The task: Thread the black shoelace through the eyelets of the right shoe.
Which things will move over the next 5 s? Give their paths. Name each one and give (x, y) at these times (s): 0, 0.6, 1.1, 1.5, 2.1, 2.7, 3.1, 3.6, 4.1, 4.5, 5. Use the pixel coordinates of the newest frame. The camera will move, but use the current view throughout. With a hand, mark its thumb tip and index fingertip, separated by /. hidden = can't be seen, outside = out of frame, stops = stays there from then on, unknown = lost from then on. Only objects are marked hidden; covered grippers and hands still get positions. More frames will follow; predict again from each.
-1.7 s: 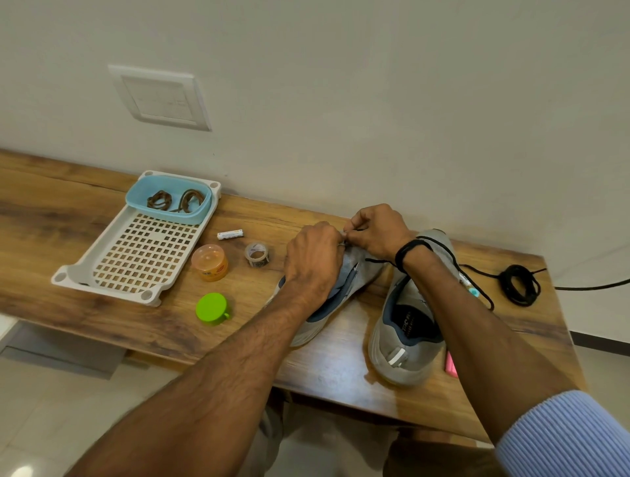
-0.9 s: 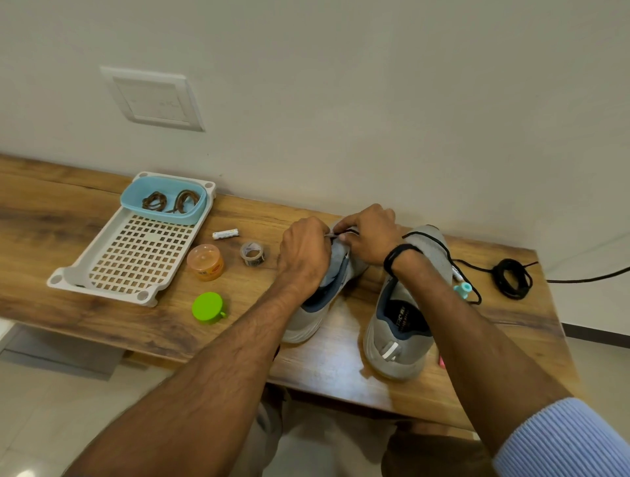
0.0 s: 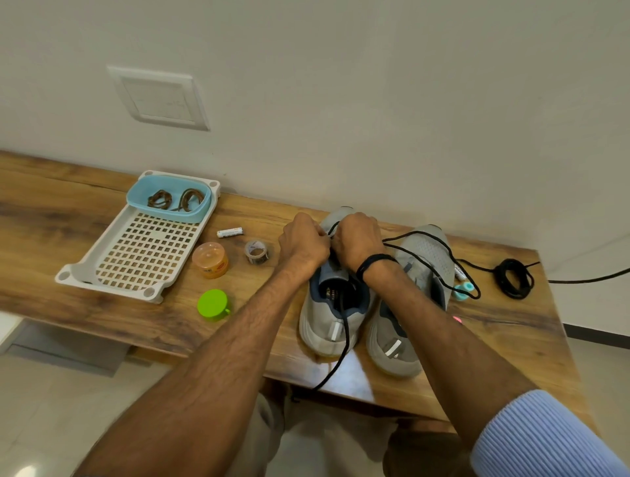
gray sneaker with blue lining: (333, 285) (331, 280) (334, 274) (332, 274) (336, 271) (334, 275) (334, 277) (334, 276) (331, 279) (331, 276) (327, 264)
black shoelace: (333, 230) (332, 209) (326, 218) (327, 219) (327, 228) (342, 243) (341, 215) (335, 217) (320, 246) (337, 279) (332, 237)
left hand: (322, 239)/(324, 240) (310, 229)/(311, 236) (315, 230)/(318, 229) (316, 230)/(317, 230) (319, 229)/(316, 229) (316, 234)/(312, 234) (316, 234)/(310, 234) (317, 235)/(315, 234) (311, 230)/(307, 230) stops
right hand: (341, 235)/(346, 246) (321, 288)/(328, 290) (328, 238)/(340, 243) (328, 248)/(341, 239) (329, 237)/(340, 241) (344, 230)/(349, 218) (337, 212)/(344, 199) (351, 219)/(351, 211) (321, 254)/(330, 251) (325, 271)/(346, 270) (311, 315)/(330, 320)

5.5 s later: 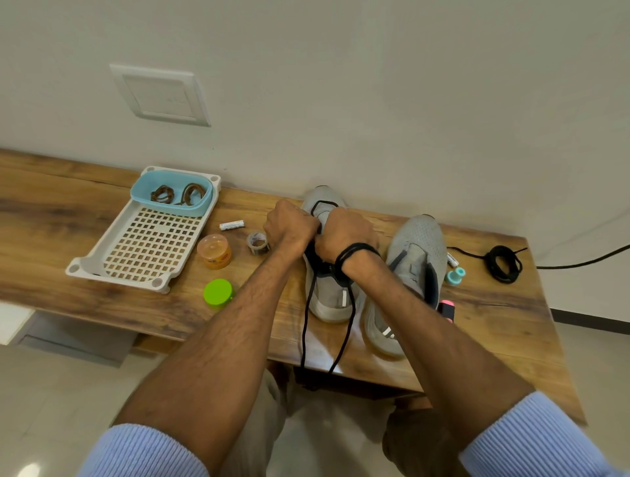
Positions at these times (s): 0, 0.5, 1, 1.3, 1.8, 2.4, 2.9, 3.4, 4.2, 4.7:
gray sneaker with blue lining: (329, 264) (332, 260) (334, 256) (334, 257) (329, 261) (343, 262) (343, 262) (343, 262) (339, 258) (334, 262)
black shoelace: (317, 236) (334, 220) (338, 225) (338, 225) (338, 225) (355, 219) (353, 212) (345, 216) (339, 214) (331, 222)
left hand: (309, 219)/(302, 219) (307, 219)/(304, 218) (311, 220)/(305, 219) (312, 220)/(305, 216) (308, 219)/(304, 218) (348, 185)/(354, 220) (342, 196)/(346, 215) (348, 201)/(348, 220) (325, 219)/(318, 225) (327, 227)/(322, 227)
right hand: (319, 233)/(328, 230) (324, 250)/(342, 252) (333, 261)/(361, 257) (327, 256)/(351, 256) (342, 256)/(359, 255) (381, 189)/(375, 193) (393, 174)/(404, 165) (356, 204)/(358, 198) (343, 203)/(339, 199) (338, 218)/(333, 216)

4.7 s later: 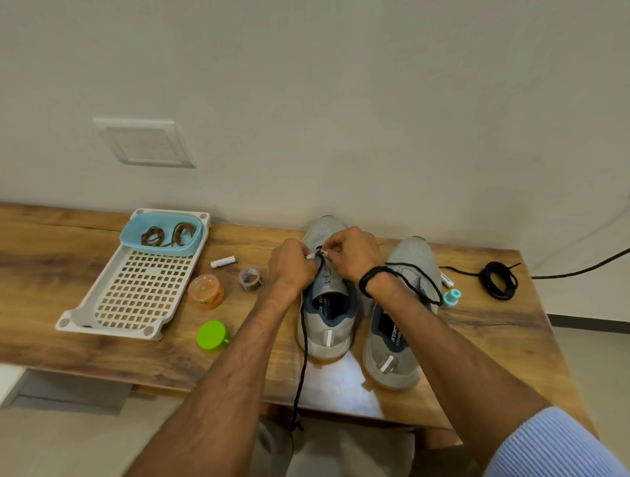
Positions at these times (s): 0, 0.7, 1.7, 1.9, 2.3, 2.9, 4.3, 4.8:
gray sneaker with blue lining: (328, 292) (321, 298) (318, 299) (317, 300) (322, 303) stops
black shoelace: (321, 253) (324, 260) (319, 261) (320, 261) (320, 262) (321, 262) (308, 263) (279, 250)
left hand: (318, 258)/(313, 258) (305, 264)/(308, 261) (308, 264)/(305, 264) (309, 262)/(311, 262) (310, 270)/(314, 260) (314, 271)/(318, 265) (287, 252)/(287, 227) (162, 228)/(174, 228)
right hand: (327, 249)/(323, 247) (330, 254)/(327, 260) (327, 257)/(326, 268) (330, 268)/(326, 273) (327, 265)/(324, 272) (327, 263)/(321, 267) (332, 269)/(317, 259) (330, 262)/(321, 263)

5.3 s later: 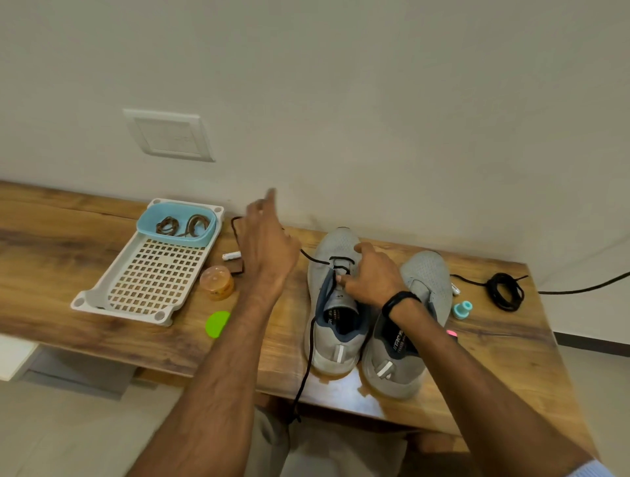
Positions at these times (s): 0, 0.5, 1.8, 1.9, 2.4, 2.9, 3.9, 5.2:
black shoelace: (325, 263) (325, 259) (337, 260) (332, 260) (339, 268) (342, 269) (362, 264) (337, 260)
left hand: (289, 239)/(279, 200) (282, 251)/(283, 254) (316, 257)/(310, 260) (318, 254)/(314, 257) (315, 269)/(312, 271) (317, 266)/(312, 272) (369, 245)/(375, 244) (344, 238)/(343, 238)
right hand: (339, 276)/(355, 245) (365, 275)/(370, 267) (339, 268)/(352, 272) (335, 263)/(344, 263) (357, 273)/(362, 280) (375, 300)/(388, 307) (373, 234)/(376, 255) (354, 237)/(355, 240)

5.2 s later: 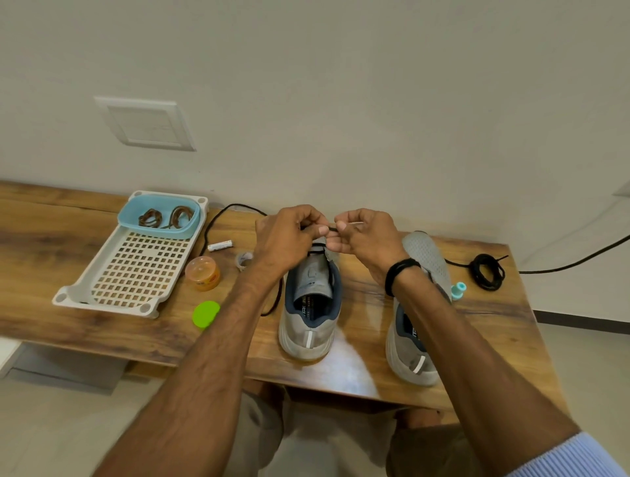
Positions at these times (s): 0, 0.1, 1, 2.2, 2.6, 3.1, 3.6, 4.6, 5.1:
black shoelace: (321, 246) (322, 245) (326, 251) (279, 258) (279, 259) (279, 260) (328, 250) (328, 251) (324, 245)
left hand: (328, 224)/(327, 224) (328, 228)/(326, 226) (327, 254)/(324, 265) (326, 253)/(322, 253) (324, 251)/(326, 256) (332, 253)/(327, 255) (323, 245)/(323, 246) (321, 261)/(308, 226) (314, 268)/(301, 219)
right hand: (338, 222)/(338, 225) (334, 223)/(341, 227) (335, 266)/(329, 259) (338, 266)/(334, 265) (337, 265)/(333, 267) (339, 265)/(328, 254) (340, 256)/(332, 258) (355, 249)/(359, 256) (340, 243)/(344, 253)

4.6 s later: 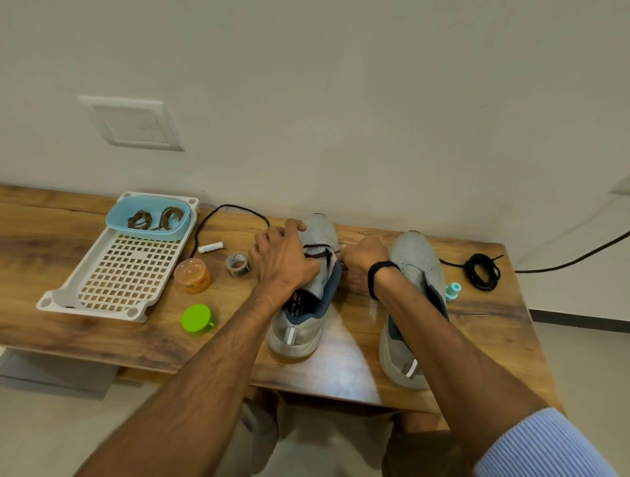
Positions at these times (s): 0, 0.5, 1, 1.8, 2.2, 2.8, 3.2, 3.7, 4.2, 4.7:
left hand: (313, 262)/(300, 226) (305, 269)/(293, 219) (302, 272)/(283, 208) (303, 267)/(272, 209) (303, 269)/(265, 211) (297, 271)/(287, 234) (293, 264)/(288, 246) (321, 233)/(341, 204) (319, 205)/(318, 231) (319, 218)/(320, 240)
right hand: (347, 250)/(351, 257) (332, 243)/(336, 254) (385, 219)/(378, 227) (342, 218)/(346, 236) (407, 210)/(403, 215) (376, 221)/(373, 236) (414, 207)/(401, 218) (319, 211)/(337, 250) (327, 220)/(330, 208) (314, 220)/(314, 207)

